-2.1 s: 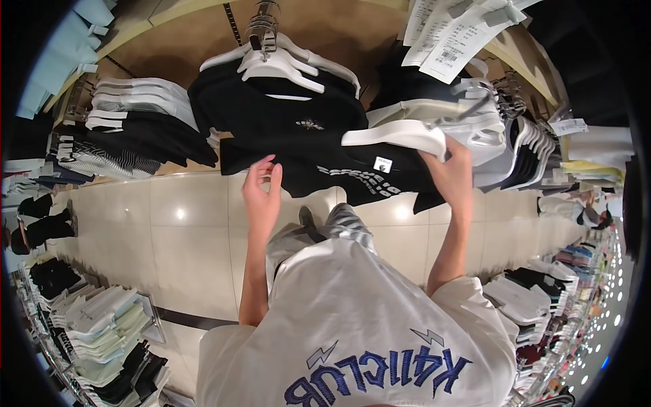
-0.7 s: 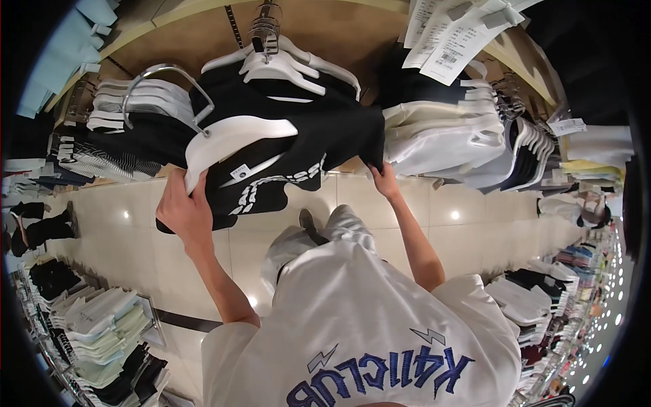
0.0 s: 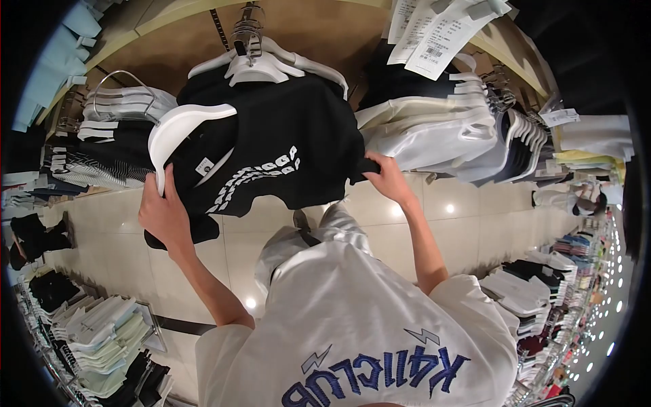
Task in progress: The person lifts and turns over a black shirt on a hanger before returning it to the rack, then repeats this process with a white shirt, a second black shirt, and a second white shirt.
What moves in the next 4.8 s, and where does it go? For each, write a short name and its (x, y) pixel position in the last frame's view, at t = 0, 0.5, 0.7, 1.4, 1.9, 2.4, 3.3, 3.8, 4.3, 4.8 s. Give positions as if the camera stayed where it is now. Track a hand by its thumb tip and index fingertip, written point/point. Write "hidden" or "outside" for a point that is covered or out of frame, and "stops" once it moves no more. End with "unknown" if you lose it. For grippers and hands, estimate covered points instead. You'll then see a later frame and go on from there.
black T-shirt with white lettering on hanger: (259, 158) (250, 160) (252, 162) (263, 161) (274, 162) (278, 158) (265, 135) (263, 127) stops
white T-shirt with small logo on hanger: (328, 72) (328, 72) (328, 72) (328, 72) (328, 72) (328, 72) (328, 72) (328, 72) (302, 64) (323, 62)
left hand: (168, 167)/(161, 185) (157, 180)/(152, 189) (157, 181)/(151, 189) (183, 173)/(171, 187) (207, 157)/(192, 166) (232, 126)/(214, 138) (221, 109)/(210, 105) (231, 101)/(219, 87) (294, 156)/(291, 149) (295, 185)/(294, 186)
right hand: (366, 172)/(364, 162) (382, 162)/(376, 149) (385, 156)/(380, 141) (368, 174)/(371, 175) (379, 170)/(375, 169) (367, 191)/(365, 185) (336, 191)/(338, 183) (340, 141)/(341, 133) (311, 72)/(316, 63) (345, 58)/(357, 51)

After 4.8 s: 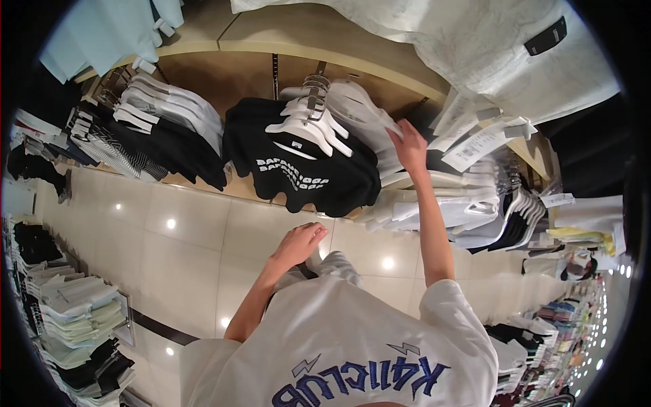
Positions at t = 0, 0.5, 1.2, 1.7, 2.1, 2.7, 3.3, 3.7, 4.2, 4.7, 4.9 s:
white T-shirt with small logo on hanger: (368, 127) (392, 204) (420, 258) (422, 254) (414, 251) (354, 227) (358, 221) (334, 208) (309, 221) (325, 227) (333, 232)
left hand: (324, 233)/(321, 233) (340, 250)/(334, 249) (381, 228)/(385, 194) (397, 232)/(390, 217) (390, 247)/(372, 242) (299, 193)/(276, 186) (289, 190)/(269, 194) (228, 176)/(201, 158) (207, 186)/(186, 178) (244, 197)/(226, 195) (265, 202)/(247, 205)
right hand: (390, 130)/(400, 126) (418, 222)/(426, 225) (471, 269)/(487, 270) (472, 263)/(490, 260) (475, 236)/(504, 228) (382, 230)/(395, 218) (349, 236)/(357, 221) (350, 243)/(352, 237) (374, 247)/(372, 250) (390, 236)/(387, 226) (404, 222)/(388, 219)

